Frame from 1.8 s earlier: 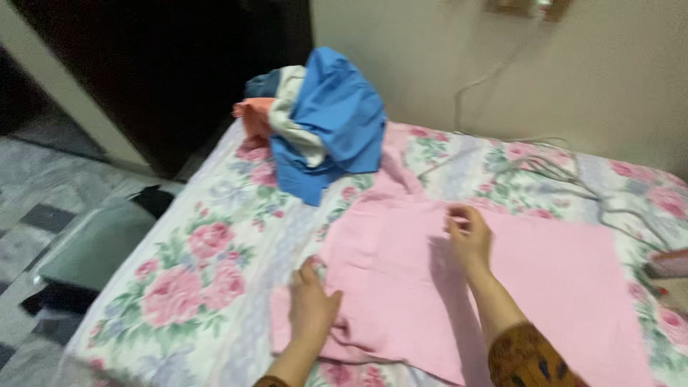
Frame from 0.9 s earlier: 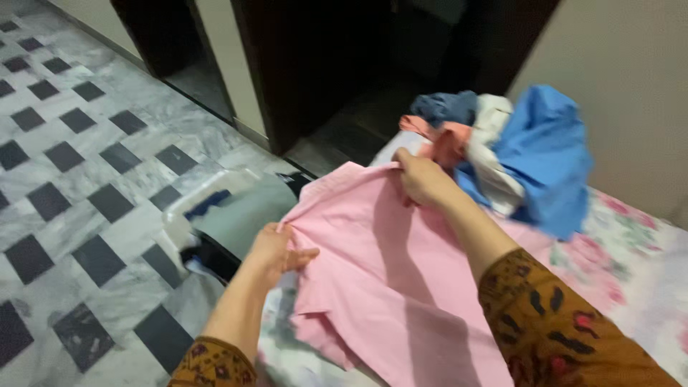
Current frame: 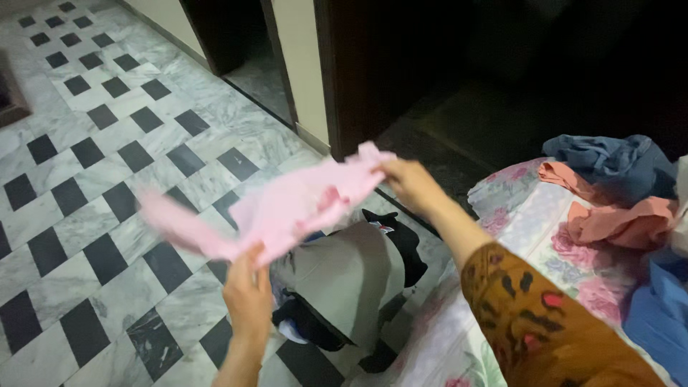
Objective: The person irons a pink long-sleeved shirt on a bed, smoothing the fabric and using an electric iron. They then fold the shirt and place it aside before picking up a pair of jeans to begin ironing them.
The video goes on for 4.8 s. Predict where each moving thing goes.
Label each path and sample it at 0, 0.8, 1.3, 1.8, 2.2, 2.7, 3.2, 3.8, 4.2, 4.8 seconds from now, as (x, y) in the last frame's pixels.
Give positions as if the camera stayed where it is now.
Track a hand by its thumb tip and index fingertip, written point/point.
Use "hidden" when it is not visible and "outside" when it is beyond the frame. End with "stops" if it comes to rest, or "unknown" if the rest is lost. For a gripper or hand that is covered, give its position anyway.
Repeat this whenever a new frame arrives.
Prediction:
pink long-sleeved shirt: (285, 210) (340, 265) (340, 268) (340, 267) (380, 247) stops
small dark blue jeans: hidden hidden hidden hidden hidden hidden hidden hidden (657, 183) (623, 274)
faded grey-blue denim garment: (613, 164) (613, 164) (613, 164) (613, 164) (613, 164) (613, 164) (613, 164) (586, 146) (603, 172) (590, 200)
bright blue garment: (661, 312) (661, 312) (661, 312) (661, 312) (661, 312) (661, 312) outside outside outside outside
off-white garment: (682, 204) (682, 204) (682, 204) (682, 204) (682, 204) (682, 204) (682, 204) (655, 236) outside outside
salmon orange garment: (613, 218) (613, 218) (613, 218) (613, 218) (613, 218) (613, 218) (613, 218) (613, 218) (621, 278) (670, 198)
left hand: (262, 261)/(258, 245) (290, 296)/(277, 305) (284, 287)/(297, 296) (272, 293)/(277, 301) (316, 317)/(314, 327) (331, 292)/(321, 298) (565, 259)/(561, 238) (587, 178)/(565, 144) (651, 232)/(633, 226) (634, 351)/(624, 319)
right hand: (384, 177)/(372, 171) (410, 213)/(414, 231) (408, 223)/(403, 228) (433, 214)/(440, 203) (407, 239)/(417, 213) (553, 256)/(562, 243) (675, 316)/outside (625, 340)/(654, 309) (628, 345)/(647, 310) (660, 363)/outside

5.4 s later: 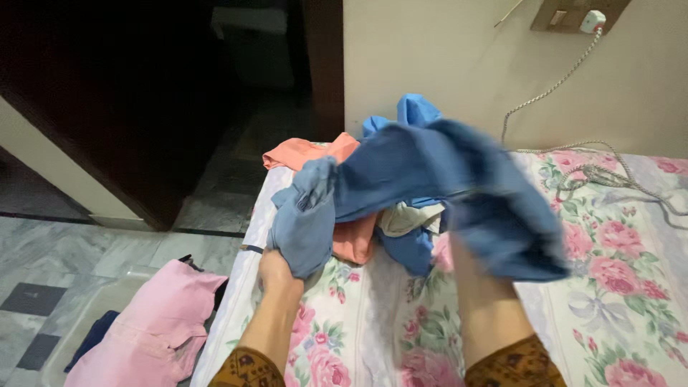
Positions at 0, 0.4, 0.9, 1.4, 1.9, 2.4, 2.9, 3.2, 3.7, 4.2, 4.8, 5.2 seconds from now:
small dark blue jeans: (462, 183) (643, 271) (529, 305) (518, 306) (560, 305) (555, 271) (530, 258) (534, 277) (529, 275) (529, 273) (528, 275) (534, 274)
faded grey-blue denim garment: (301, 218) (316, 201) (323, 213) stops
left hand: (293, 255)/(279, 250) (346, 214)/(338, 191) (452, 284)/(426, 271) (464, 272)/(450, 259) (491, 301)/(458, 270) (493, 212)/(453, 193) (490, 286)/(458, 251) (498, 312)/(486, 296) (533, 314)/(513, 311) (543, 317)/(500, 287) (559, 339)/(504, 288) (548, 333)/(502, 291)
right hand: (425, 192)/(420, 174) (515, 202)/(507, 185) (577, 279)/(578, 248) (644, 330)/(650, 299) outside outside outside outside (661, 310)/(665, 308) (655, 307)/(661, 305) (646, 320)/(660, 311) (608, 370)/(612, 364)

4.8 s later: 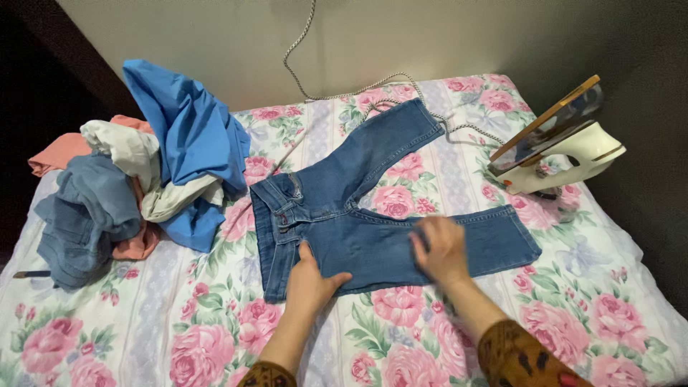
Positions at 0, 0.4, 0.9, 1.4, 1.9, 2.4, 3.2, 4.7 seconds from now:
cream electric iron: (556, 145) (556, 145) (556, 145) (556, 145) (556, 145) (556, 145) (556, 145) (515, 229)
left hand: (347, 274)/(300, 240) (343, 272)/(305, 244) (339, 268)/(309, 247) (366, 294)/(365, 286) (368, 298)/(364, 291) (379, 289)/(377, 241) (389, 283)/(379, 219) (390, 272)/(376, 219)
right hand: (411, 236)/(419, 225) (373, 290)/(374, 284) (372, 291)/(377, 284) (377, 294)/(381, 284) (383, 293)/(382, 288) (419, 256)/(422, 219) (419, 255)/(407, 223) (507, 242)/(514, 208)

